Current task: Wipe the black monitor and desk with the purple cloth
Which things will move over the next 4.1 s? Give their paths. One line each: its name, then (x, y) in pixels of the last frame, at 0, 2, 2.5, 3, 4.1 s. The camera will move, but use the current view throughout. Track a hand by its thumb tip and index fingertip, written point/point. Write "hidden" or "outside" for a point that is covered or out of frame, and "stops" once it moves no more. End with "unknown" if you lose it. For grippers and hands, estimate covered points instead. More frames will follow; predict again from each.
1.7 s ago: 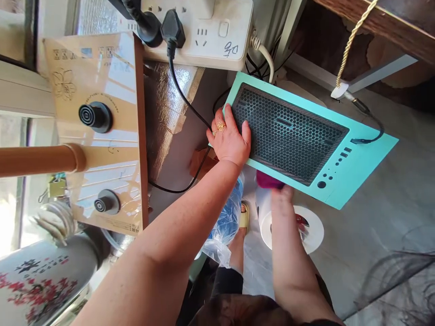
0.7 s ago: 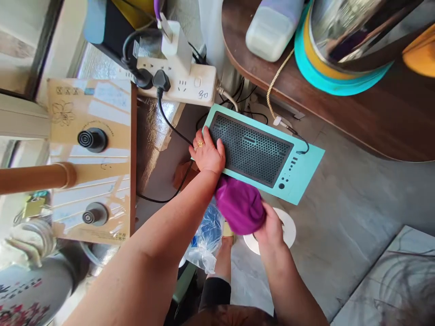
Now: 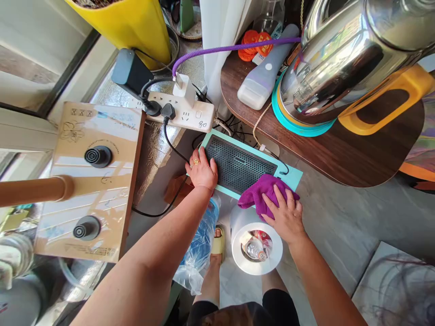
purple cloth: (266, 194) (286, 278) (264, 253) (271, 232) (287, 182)
white round trash bin: (257, 247) (260, 243) (244, 224) (250, 225) (250, 225)
right hand: (264, 212)/(261, 196) (274, 249)/(273, 254) (261, 231)/(260, 232) unknown

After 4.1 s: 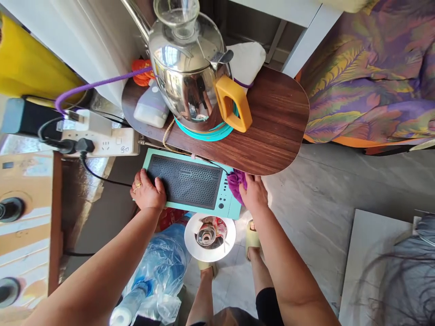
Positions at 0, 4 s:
purple cloth: (237, 184) outside
left hand: (158, 179)/(142, 169) (330, 25)/(314, 23)
right hand: (241, 188)/(243, 174) outside

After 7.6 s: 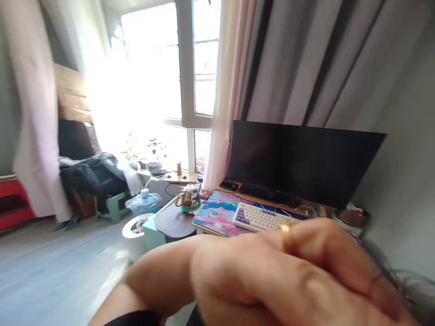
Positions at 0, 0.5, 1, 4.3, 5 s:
purple cloth: hidden hidden (319, 281) hidden (261, 212)

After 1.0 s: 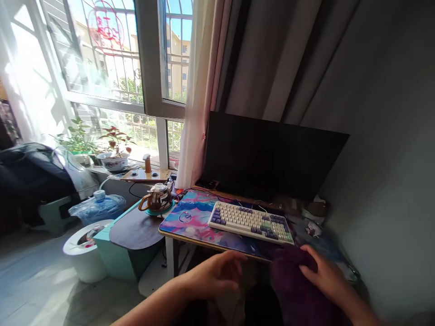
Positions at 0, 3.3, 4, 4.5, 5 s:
purple cloth: (296, 283) hidden (240, 214) (218, 199) (226, 214)
left hand: (241, 296)/(250, 264) (225, 193)/(225, 187) unknown

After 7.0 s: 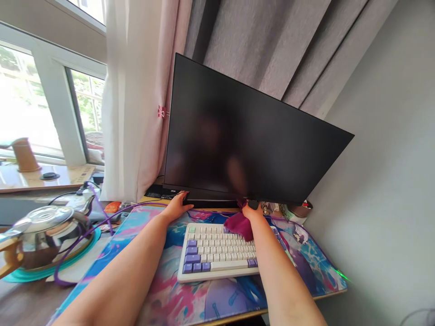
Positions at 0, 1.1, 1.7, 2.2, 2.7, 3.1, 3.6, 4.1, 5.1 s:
purple cloth: (240, 224) (233, 221) (221, 214) (230, 212) (252, 227) (290, 241) (305, 257) (306, 243) (301, 256)
right hand: (246, 202)/(248, 199) (231, 210)/(229, 203) (191, 212)/(189, 212) (231, 209)/(227, 210) (257, 212)/(249, 200) (297, 223)/(289, 206) (310, 248)/(306, 233) (306, 253)/(308, 235) (306, 250)/(300, 237)

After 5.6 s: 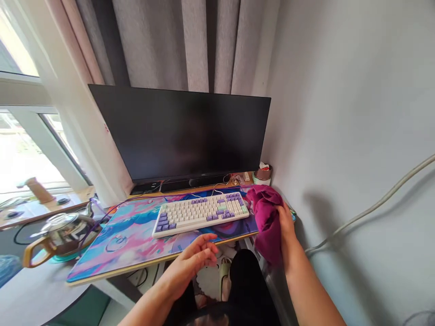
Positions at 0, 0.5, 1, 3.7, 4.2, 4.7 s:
purple cloth: (267, 220) (244, 245) (229, 238) (188, 239) (174, 199) (93, 105)
left hand: (209, 250)/(210, 236) (244, 262)/(234, 234) (201, 243)/(200, 224) (182, 241)/(194, 219) unknown
right hand: (275, 205)/(272, 198) (252, 222)/(249, 218) (259, 236)/(259, 226) unknown

